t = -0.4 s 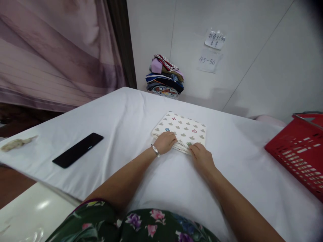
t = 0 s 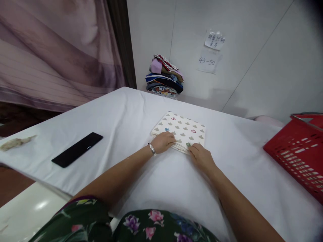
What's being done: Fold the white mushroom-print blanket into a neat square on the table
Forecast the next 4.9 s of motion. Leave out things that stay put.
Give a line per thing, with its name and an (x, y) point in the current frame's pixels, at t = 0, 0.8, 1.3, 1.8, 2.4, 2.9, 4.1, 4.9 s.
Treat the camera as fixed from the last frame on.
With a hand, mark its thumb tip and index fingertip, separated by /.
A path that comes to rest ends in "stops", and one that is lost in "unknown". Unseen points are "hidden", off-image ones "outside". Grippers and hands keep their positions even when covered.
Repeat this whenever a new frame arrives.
left hand: (175, 143)/(176, 144) (173, 144)/(174, 143) (173, 143)/(174, 142) (173, 144)/(175, 141) (172, 145)/(174, 142) (173, 143)/(174, 142) (156, 136)/(159, 134) (152, 135)/(157, 134)
right hand: (190, 151)/(188, 151) (194, 153)/(188, 150) (188, 153)/(187, 148) (192, 152)/(188, 148) (190, 152)/(187, 149) (189, 151)/(186, 148) (178, 147)/(177, 145) (179, 148)/(177, 145)

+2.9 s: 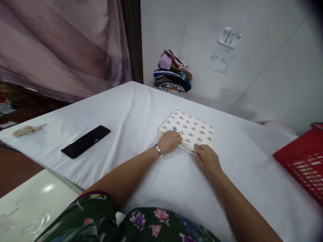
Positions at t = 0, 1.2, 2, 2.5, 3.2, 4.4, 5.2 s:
left hand: (181, 142)/(181, 141) (163, 134)/(166, 132) (159, 132)/(164, 132) (161, 135)/(164, 133) (162, 135)/(164, 133) (167, 138)/(170, 136) (167, 136)/(170, 137)
right hand: (197, 152)/(193, 148) (186, 147)/(185, 145) stops

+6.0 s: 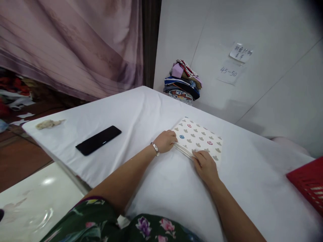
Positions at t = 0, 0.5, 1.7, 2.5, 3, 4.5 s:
white mushroom-print blanket: (197, 139) (197, 140) (198, 139) (197, 140) (196, 140) (204, 143)
left hand: (173, 143)/(177, 143) (175, 145)/(178, 144) (181, 144)/(178, 147) (172, 136)/(169, 136) (171, 134)/(169, 135) (180, 143)/(176, 144)
right hand: (195, 158)/(192, 153) (195, 158)/(191, 153) (197, 159)/(191, 154) (216, 173)/(210, 168) (214, 157)/(216, 152) (179, 165)/(179, 150)

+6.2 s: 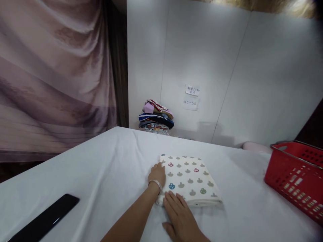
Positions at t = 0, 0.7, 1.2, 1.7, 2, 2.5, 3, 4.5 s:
left hand: (163, 167)/(162, 165) (166, 177)/(164, 169) (166, 177)/(165, 169) (168, 177)/(166, 169) (168, 177)/(166, 168) (170, 179)/(167, 169) (170, 178)/(167, 169) (169, 180)/(167, 171)
right hand: (166, 224)/(162, 200) (174, 217)/(168, 197) (183, 222)/(175, 202) (222, 191)/(220, 186) (213, 183)/(214, 188) (212, 185)/(216, 190) (221, 200)/(220, 193) (210, 189)/(211, 181)

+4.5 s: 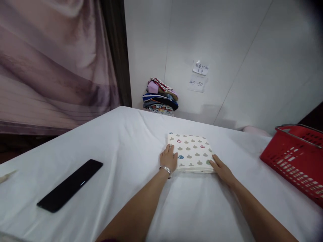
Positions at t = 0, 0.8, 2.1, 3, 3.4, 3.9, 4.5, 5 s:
white mushroom-print blanket: (190, 152) (199, 156) (199, 155) (199, 154) (199, 154) (195, 157) stops
left hand: (176, 153)/(174, 146) (188, 161)/(182, 154) (170, 141)/(173, 138) (176, 137)/(177, 135) (179, 140)/(178, 137) (180, 140)/(179, 137) (185, 145)/(181, 139) (185, 145)/(182, 139)
right hand: (211, 161)/(212, 155) (219, 153)/(219, 150) (185, 180)/(178, 172) (185, 179)/(178, 173) (185, 183)/(178, 172) (187, 141)/(187, 136) (187, 142)/(186, 138) (196, 139)/(194, 136)

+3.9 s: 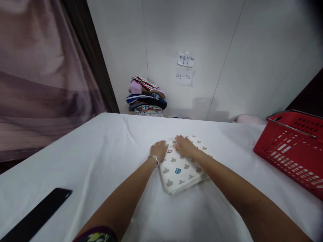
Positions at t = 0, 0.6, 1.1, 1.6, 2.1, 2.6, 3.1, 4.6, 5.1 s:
white mushroom-print blanket: (184, 163) (184, 163) (185, 163) (186, 162) (184, 169) (197, 172) (197, 171) (183, 169) (183, 170)
left hand: (167, 146)/(166, 142) (172, 150)/(169, 143) (173, 151)/(169, 144) (171, 148)/(166, 142) (167, 158)/(159, 157) (179, 182)/(170, 183) (181, 175)/(179, 161) (191, 176)/(187, 162) (199, 185)/(197, 171)
right hand: (174, 146)/(174, 140) (174, 147)/(174, 142) (185, 141)/(184, 138) (188, 141)/(190, 134) (198, 152)/(202, 143) (205, 145)/(205, 139) (183, 180)/(180, 165) (215, 172)/(210, 166) (211, 174)/(208, 175)

